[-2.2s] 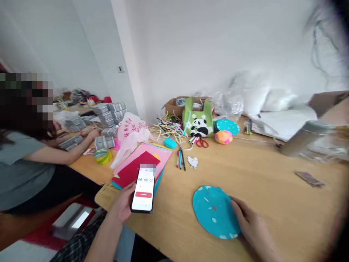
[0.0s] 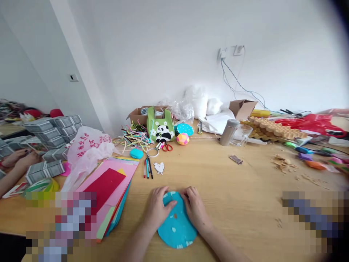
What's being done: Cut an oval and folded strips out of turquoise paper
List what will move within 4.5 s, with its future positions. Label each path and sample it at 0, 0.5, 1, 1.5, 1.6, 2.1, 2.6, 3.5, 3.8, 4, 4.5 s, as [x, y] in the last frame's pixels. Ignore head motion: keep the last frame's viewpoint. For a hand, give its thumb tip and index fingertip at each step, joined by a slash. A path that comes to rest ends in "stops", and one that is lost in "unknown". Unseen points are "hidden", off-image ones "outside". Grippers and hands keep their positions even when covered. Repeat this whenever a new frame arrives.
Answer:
turquoise paper-covered disc: [177, 220] [178, 200] [180, 200] [188, 205] stops
turquoise paper sheet: hidden hidden hidden hidden hidden hidden [117, 216] [116, 209] [115, 208] [117, 204] [122, 197]
stack of colored paper: [103, 195] [103, 195] [103, 195] [107, 185] [106, 187] [104, 188] [103, 187] [101, 186] [100, 185] stops
left hand: [173, 201]/[169, 188] [168, 202]/[172, 200] [164, 203]/[177, 202] [127, 202]/[124, 184] [121, 200]/[120, 182] [119, 203]/[121, 185] [114, 195]/[119, 194] [114, 198]/[118, 193] [108, 195]/[122, 181] [107, 192]/[121, 181] [111, 191]/[117, 192]
right hand: [184, 195]/[182, 199] [189, 198]/[189, 188] [198, 197]/[190, 194] [197, 202]/[189, 201] [167, 197]/[163, 201] [121, 191]/[124, 192] [120, 194]/[121, 199] [120, 187]/[121, 190] [116, 183]/[118, 185] [118, 181]/[120, 181] [121, 179]/[124, 179]

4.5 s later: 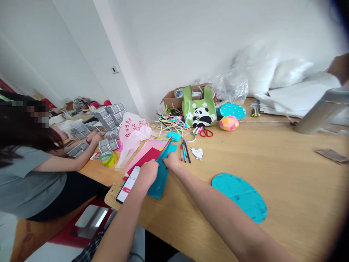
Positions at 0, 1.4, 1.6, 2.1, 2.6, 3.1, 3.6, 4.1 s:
turquoise paper-covered disc: [239, 196] hidden [232, 195] [235, 190] [204, 155] [227, 177] [223, 183] [263, 166]
turquoise paper sheet: [161, 173] [264, 226] [331, 254] outside [236, 220] [229, 219] [229, 219] [227, 205]
left hand: [154, 167]/[158, 169] [206, 181]/[205, 169] [217, 191]/[217, 177] [238, 208]/[229, 180] [186, 151]/[191, 147] [224, 195]/[221, 173] [210, 184]/[209, 175] [214, 193]/[211, 181]
right hand: [160, 158]/[162, 159] [293, 214]/[284, 208] outside outside [262, 207]/[260, 196] [243, 163]/[235, 160] [234, 175]/[232, 170] [283, 163]/[278, 163]

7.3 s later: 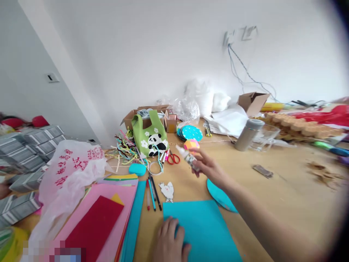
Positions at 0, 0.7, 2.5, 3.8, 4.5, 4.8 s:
turquoise paper-covered disc: [221, 195] [221, 195] [213, 256] [208, 243] [209, 239] [185, 214]
small white glue bottle: [188, 156] [241, 222] [217, 236] [232, 214] [242, 215] [255, 217]
left hand: [188, 245]/[187, 233] outside/[202, 241] outside/[206, 245] outside outside/[202, 243] [187, 238]/[184, 224]
right hand: [197, 157]/[191, 148] [255, 230]/[250, 215] [217, 208]/[222, 214] [237, 208]/[233, 207] [244, 204]/[242, 209] [268, 208]/[255, 210]

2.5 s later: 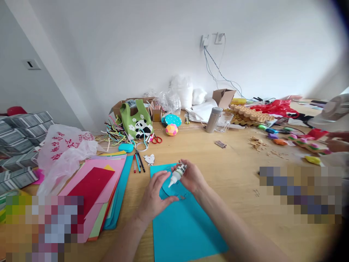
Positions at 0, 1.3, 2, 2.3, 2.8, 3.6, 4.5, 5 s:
turquoise paper-covered disc: [176, 186] [176, 186] [176, 184] [161, 169] [162, 169] [177, 185] [172, 177] [178, 195]
small white glue bottle: [178, 173] [189, 162] [195, 161] [199, 158] [201, 157] [209, 156] [211, 156] [203, 157]
left hand: [175, 195]/[169, 174] [174, 203]/[174, 193] [178, 207]/[171, 184] [159, 175]/[159, 173] [156, 173]/[158, 171] [163, 186]/[176, 183] [167, 182]/[166, 179] [172, 190]/[170, 183]
right hand: [180, 158]/[182, 161] [192, 157]/[191, 159] [196, 154]/[196, 159] [205, 150]/[201, 155] [209, 150]/[204, 155] [218, 150]/[210, 153] [220, 151]/[212, 153] [211, 151]/[205, 153]

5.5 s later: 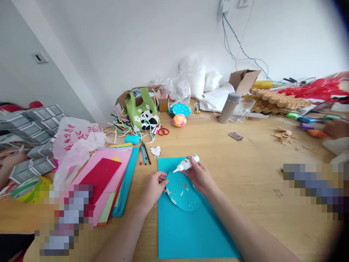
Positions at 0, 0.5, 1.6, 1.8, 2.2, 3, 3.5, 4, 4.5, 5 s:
small white glue bottle: [187, 163] [185, 163] [182, 165] [176, 166] [175, 168] [177, 165] [178, 164] [179, 163] [175, 168] [186, 160]
left hand: [170, 180]/[169, 176] [164, 180]/[168, 181] [169, 202]/[181, 191] [169, 202]/[180, 192] [170, 201]/[180, 193] [171, 198]/[180, 192] [171, 198]/[179, 196] [172, 198]/[179, 193] [172, 200]/[180, 191] [172, 200]/[180, 190]
right hand: [192, 156]/[189, 158] [189, 158]/[187, 161] [175, 170]/[181, 161] [170, 171]/[173, 164] [170, 170]/[174, 165] [171, 168]/[175, 168] [173, 166]/[177, 165] [173, 167]/[178, 166] [170, 171]/[175, 170] [179, 163]/[184, 162]

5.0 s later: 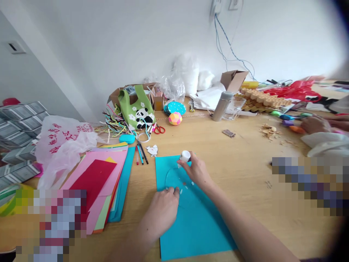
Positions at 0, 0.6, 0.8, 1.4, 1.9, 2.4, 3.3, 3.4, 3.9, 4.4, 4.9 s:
small white glue bottle: [184, 158] [187, 157] [184, 157] [196, 159] [197, 158] [202, 162] [192, 158] [190, 162] [185, 170] [186, 169] [174, 182]
left hand: [172, 199]/[179, 189] [172, 199]/[179, 190] [172, 199]/[179, 190] [171, 197]/[178, 193] [172, 196]/[178, 193] [173, 195]/[178, 194] [173, 196]/[179, 195] [173, 196]/[179, 195] [171, 195]/[178, 190] [143, 183]/[149, 178] [188, 221]/[189, 204]
right hand: [178, 161]/[182, 160] [180, 159]/[184, 159] [181, 159]/[185, 158] [190, 163]/[196, 162] [193, 163]/[198, 163] [197, 168]/[202, 167] [187, 163]/[190, 161] [185, 164]/[189, 163] [180, 174]/[186, 172] [182, 173]/[186, 171] [171, 189]/[173, 184]

